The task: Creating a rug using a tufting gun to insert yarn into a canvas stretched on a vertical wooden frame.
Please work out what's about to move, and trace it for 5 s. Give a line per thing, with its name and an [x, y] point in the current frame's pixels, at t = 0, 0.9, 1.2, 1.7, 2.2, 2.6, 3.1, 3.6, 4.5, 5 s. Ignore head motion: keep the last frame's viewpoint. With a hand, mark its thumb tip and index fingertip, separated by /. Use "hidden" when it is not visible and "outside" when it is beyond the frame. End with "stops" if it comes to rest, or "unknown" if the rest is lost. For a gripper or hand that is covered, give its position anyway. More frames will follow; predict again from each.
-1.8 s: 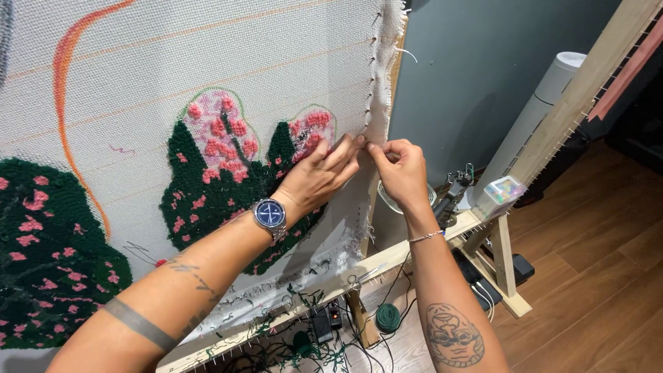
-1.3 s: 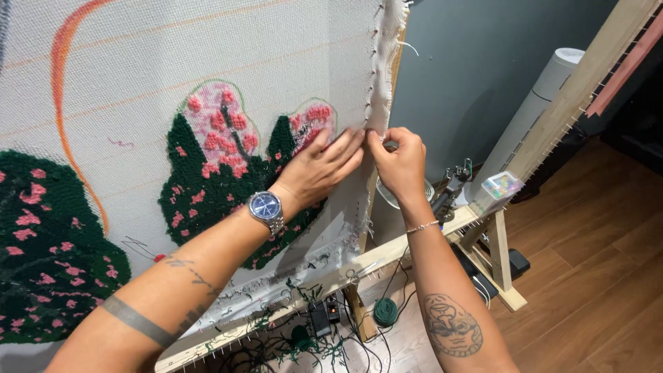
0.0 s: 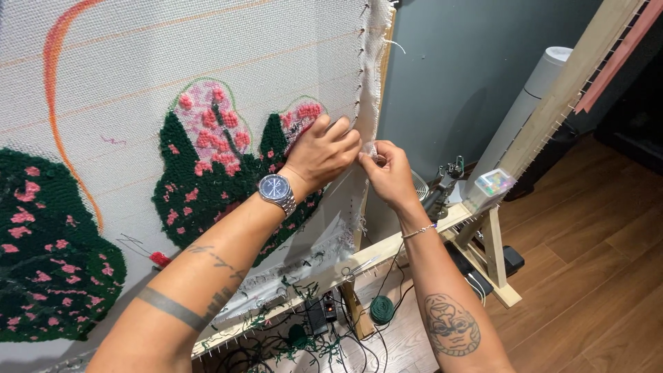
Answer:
left hand: [353, 150]/[349, 145] [346, 159]/[348, 151] [350, 159]/[348, 156] [352, 158]/[350, 150] [340, 177]/[347, 158] [344, 174]/[345, 162] [345, 171]/[344, 163] [336, 180]/[345, 160] [330, 187]/[347, 157] [332, 186]/[348, 155]
right hand: [359, 155]/[359, 154] [359, 154]/[361, 157] [356, 169]/[357, 164] [359, 164]/[360, 162] [359, 166]/[369, 174] [355, 176]/[356, 171] [354, 178]/[361, 183] [358, 163]/[361, 165] [360, 152]/[362, 154] [360, 149]/[366, 145]

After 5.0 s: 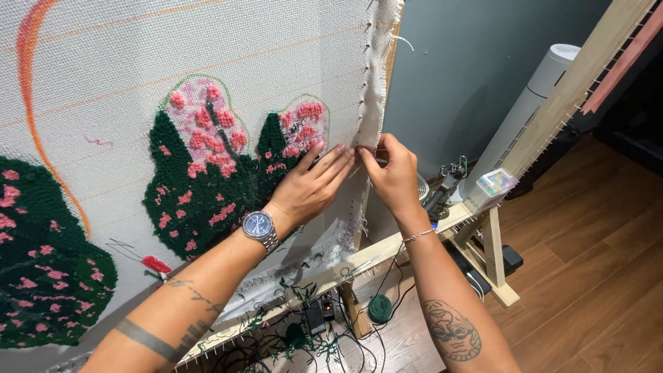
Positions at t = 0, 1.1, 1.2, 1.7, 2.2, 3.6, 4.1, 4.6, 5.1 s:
left hand: [333, 186]/[350, 155] [332, 183]/[350, 149] [331, 181]/[350, 148] [336, 185]/[353, 149] [332, 184]/[349, 146] [339, 169]/[349, 146] [344, 164]/[351, 150] [348, 166]/[353, 158] [342, 174]/[352, 157]
right hand: [362, 149]/[368, 144] [363, 141]/[367, 143] [364, 140]/[366, 142] [369, 146]/[369, 144] [361, 142]/[365, 132] [357, 169]/[368, 160] [361, 167]/[366, 161] [351, 179]/[357, 176] [358, 179]/[358, 186]

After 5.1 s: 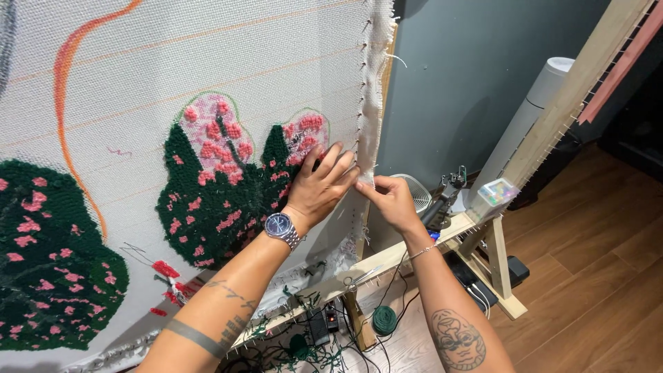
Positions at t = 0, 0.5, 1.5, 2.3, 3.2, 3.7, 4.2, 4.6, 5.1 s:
left hand: [345, 181]/[354, 165] [348, 183]/[354, 168] [345, 188]/[350, 178] [346, 187]/[352, 177] [344, 189]/[351, 177] [344, 187]/[351, 177] [348, 187]/[353, 176] [348, 201]/[350, 192] [342, 204]/[344, 198]

